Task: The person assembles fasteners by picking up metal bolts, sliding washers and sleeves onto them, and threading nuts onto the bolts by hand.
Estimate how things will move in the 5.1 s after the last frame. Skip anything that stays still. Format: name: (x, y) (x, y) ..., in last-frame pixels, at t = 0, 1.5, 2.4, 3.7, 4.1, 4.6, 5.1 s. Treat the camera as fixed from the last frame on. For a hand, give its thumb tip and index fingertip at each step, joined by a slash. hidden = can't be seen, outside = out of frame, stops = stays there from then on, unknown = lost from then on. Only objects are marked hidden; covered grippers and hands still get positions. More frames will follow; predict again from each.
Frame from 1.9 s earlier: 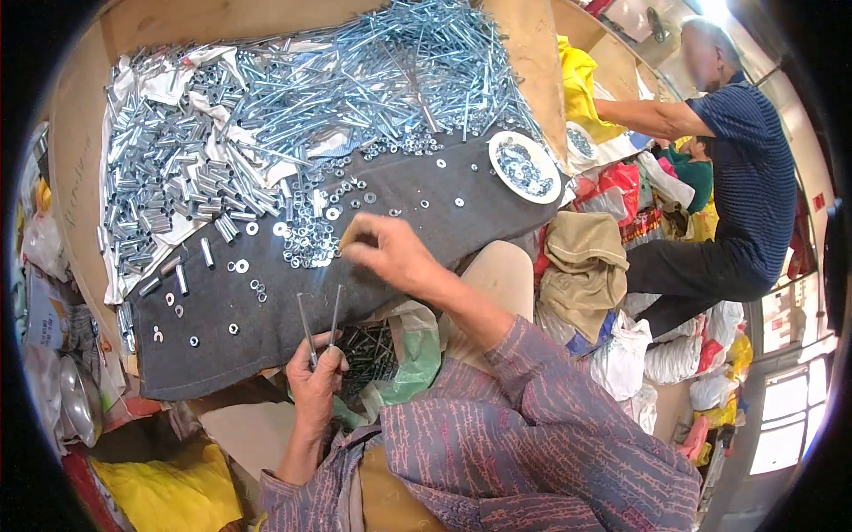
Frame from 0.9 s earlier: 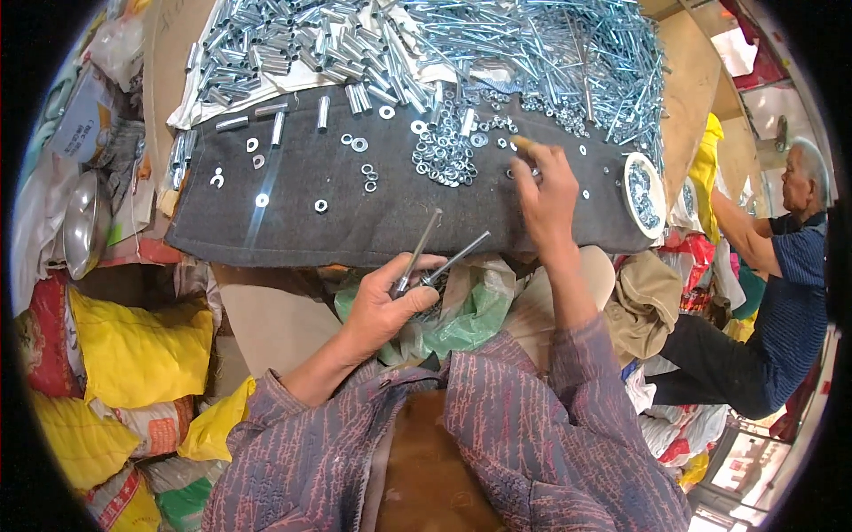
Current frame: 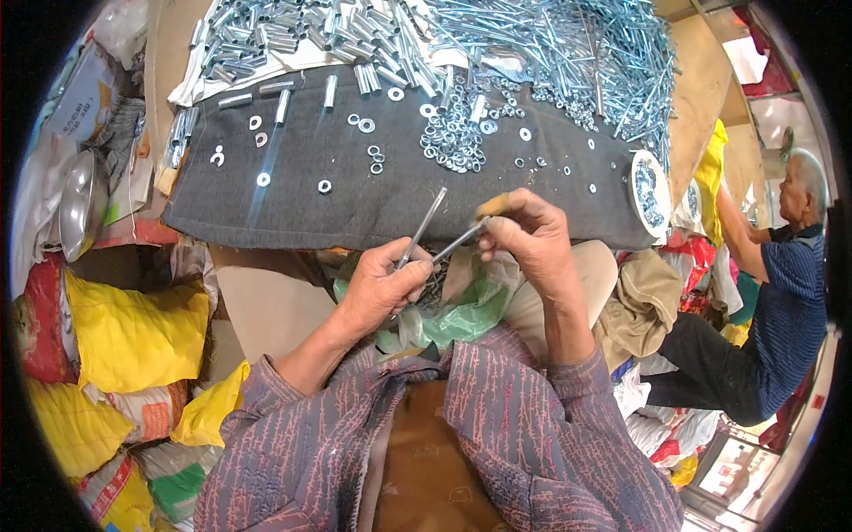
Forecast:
long steel bolt with sleeve: (455, 245) (475, 239) (466, 231) (480, 241) hidden hidden hidden
long steel bolt with sleeve: (422, 229) (421, 231) (408, 218) (441, 246) (449, 246) (441, 236) (441, 243)
small steel nut: (483, 223) (456, 249) (459, 234) hidden hidden hidden hidden
small steel nut: hidden hidden hidden hidden hidden (527, 134) (475, 215)
left hand: (426, 261)/(427, 272) (432, 268)/(431, 266) (426, 266)/(424, 265) (429, 269)/(420, 260) (429, 268)/(435, 269) (424, 262)/(434, 262) (423, 265)/(430, 252)
right hand: (494, 215)/(489, 208) (469, 246)/(467, 235) (495, 232)/(485, 207) (461, 241)/(465, 257) (515, 180)/(517, 164) (529, 137)/(538, 131) (479, 213)/(483, 210)

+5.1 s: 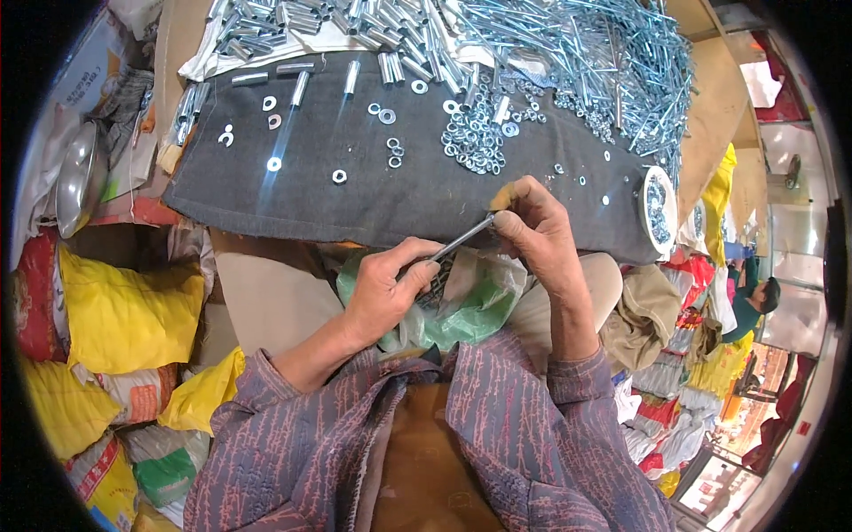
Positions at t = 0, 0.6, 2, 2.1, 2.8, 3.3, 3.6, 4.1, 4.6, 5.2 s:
long steel bolt with sleeve: (455, 243) (442, 256) (459, 251) (458, 252) (481, 255) (471, 250) (469, 236) (478, 254) (505, 278) hidden
small steel nut: (493, 218) hidden (483, 234) (482, 233) (451, 265) (451, 261) (444, 251) (444, 268) (480, 281) hidden
left hand: (434, 265)/(442, 252) (422, 273)/(429, 266) (434, 273)/(435, 280) (434, 275)/(435, 282) (438, 265)/(444, 282) (435, 261)/(445, 279) (433, 252)/(443, 275) (442, 278)/(430, 272) (409, 254)/(392, 255) (411, 276)/(398, 265)
right hand: (497, 217)/(501, 213) (477, 236)/(460, 231) (492, 236)/(500, 216) (490, 237)/(499, 217) (467, 258)/(470, 252) (487, 254)/(479, 225) (492, 248)/(478, 226) (450, 262)/(451, 269) (490, 277)/(492, 270) (614, 281)/(618, 270)

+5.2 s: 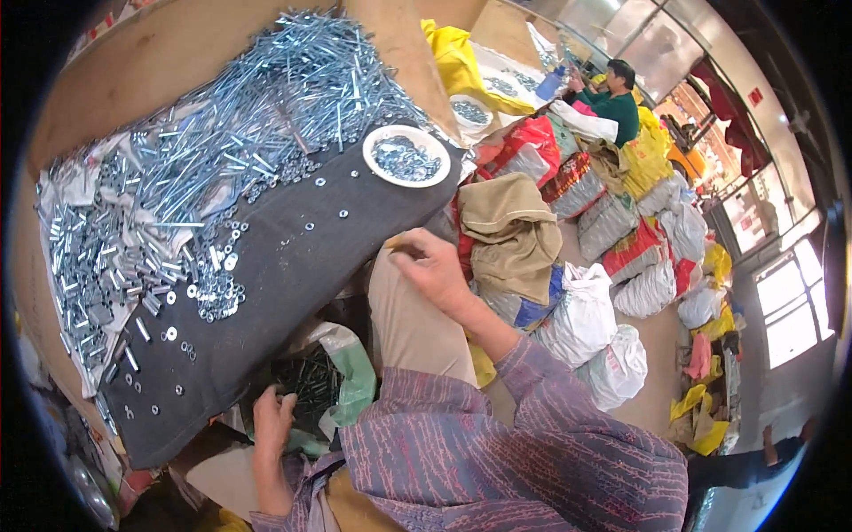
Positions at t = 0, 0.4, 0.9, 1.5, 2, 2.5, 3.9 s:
left hand: (293, 396)/(284, 396) (281, 387)/(276, 392) (294, 375)/(287, 380) (340, 403)/(339, 395) (338, 411)/(337, 390) (357, 403)/(349, 393) (178, 357)/(169, 356)
right hand: (396, 261)/(392, 249) (407, 263)/(409, 253) (403, 271)/(411, 261) (405, 270)/(408, 259) (402, 270)/(405, 260) (407, 268)/(409, 259) (264, 221)/(249, 204)

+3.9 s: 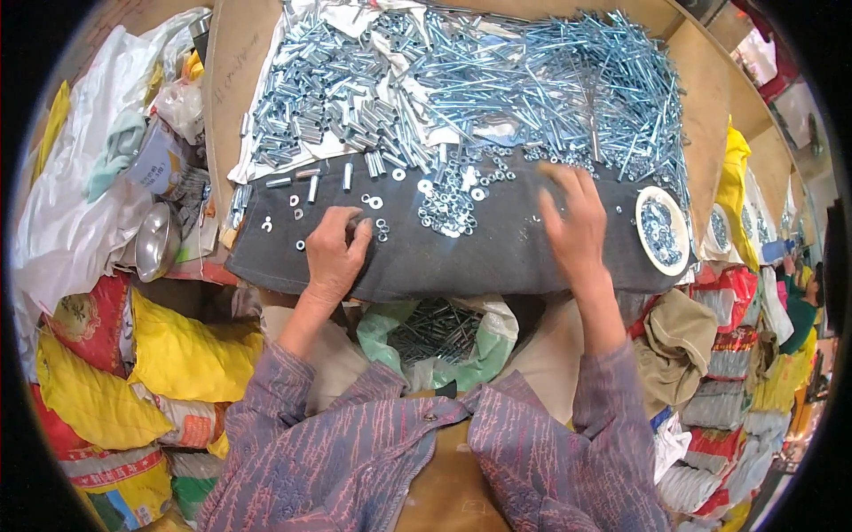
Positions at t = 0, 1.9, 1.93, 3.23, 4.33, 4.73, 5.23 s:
bunch of long steel bolts: hidden hidden hidden hidden (482, 197) (491, 263) (450, 264)
left hand: (365, 223)/(357, 215) (348, 228)/(348, 222) (351, 226)/(351, 220) (357, 217)/(356, 210) (468, 224)/(473, 248) (475, 270)/(464, 285) (417, 239)/(423, 245)
right hand: (547, 194)/(547, 170) (523, 53)/(538, 49) (527, 51)/(542, 50) (533, 164)/(537, 161) (513, 209)/(498, 198) (516, 251)/(505, 239) (465, 294)/(470, 275)

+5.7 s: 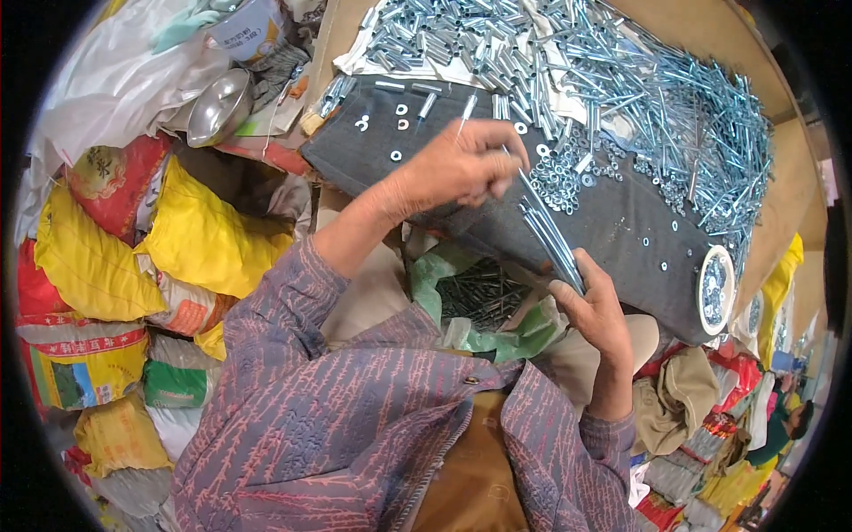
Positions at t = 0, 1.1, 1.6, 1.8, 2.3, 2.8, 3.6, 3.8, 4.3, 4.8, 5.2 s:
bunch of long steel bolts: (551, 239) (611, 238) (579, 247) (576, 249) (567, 233) (575, 218) (587, 195) (562, 193) (563, 206) (582, 211) (645, 218)
short metal sleeve: (427, 104) (441, 101) (528, 213) (515, 215) (523, 240) hidden hidden hidden hidden hidden hidden
short metal sleeve: (469, 106) (469, 106) (469, 106) (469, 106) (469, 106) (477, 122) (492, 150) (495, 157) (492, 173) (514, 214) hidden
bunch of sleeved steel bolts: hidden hidden hidden hidden hidden (500, 204) (467, 98) (512, 147) (511, 156) (516, 155) (572, 237)
left hand: (519, 166)/(523, 171) (437, 110)/(429, 100) (516, 218)/(528, 215) (509, 214)/(521, 214) (516, 230)/(518, 236) (522, 210)/(519, 226) (462, 109)/(459, 109) (500, 162)/(502, 161) (498, 177)/(497, 174) (524, 196)/(518, 193) (588, 256)/(580, 261)
right hand: (552, 284)/(553, 273) (599, 251)/(583, 241) (551, 274)/(547, 260) (554, 280)/(547, 265) (550, 267)/(543, 261) (561, 179)/(554, 180) (565, 226)/(564, 223) (548, 234)/(546, 229) (553, 254)/(550, 245) (566, 256)/(559, 246) (633, 234)/(620, 237)

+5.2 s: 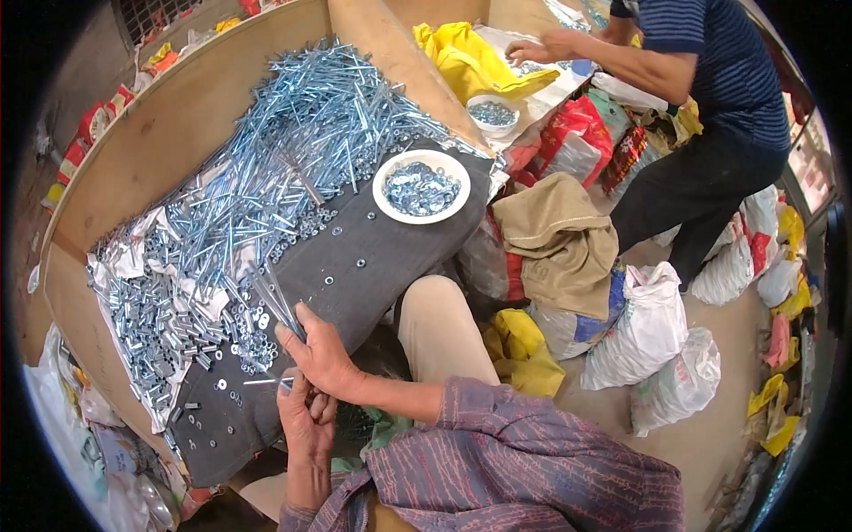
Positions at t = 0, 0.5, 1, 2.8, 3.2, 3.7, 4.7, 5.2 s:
bunch of long steel bolts: (280, 303) (297, 293) (313, 298) (278, 388) (249, 387) (231, 359) (257, 390) (240, 370)
short metal sleeve: (187, 420) (187, 420) (187, 420) (232, 411) (220, 426) hidden hidden hidden
short metal sleeve: (173, 419) (173, 419) (173, 419) (173, 419) (173, 419) (185, 411) (216, 393) hidden
bunch of sleeved steel bolts: (270, 382) (203, 394) (181, 406) (222, 386) (222, 396) (170, 415) (198, 390) (200, 391)
left hand: (292, 370)/(298, 376) (225, 395)/(227, 400) (193, 414)/(188, 424) (238, 404)/(240, 397) (245, 414)/(247, 406) (192, 419)/(196, 419) (214, 397)/(215, 381) (219, 395)/(220, 390)
right hand: (281, 328)/(295, 327) (305, 323)/(305, 321) (317, 316)/(320, 313) (294, 406)/(289, 395) (262, 402)/(266, 400) (238, 374)/(243, 380) (265, 410)/(270, 405) (251, 387)/(256, 392)

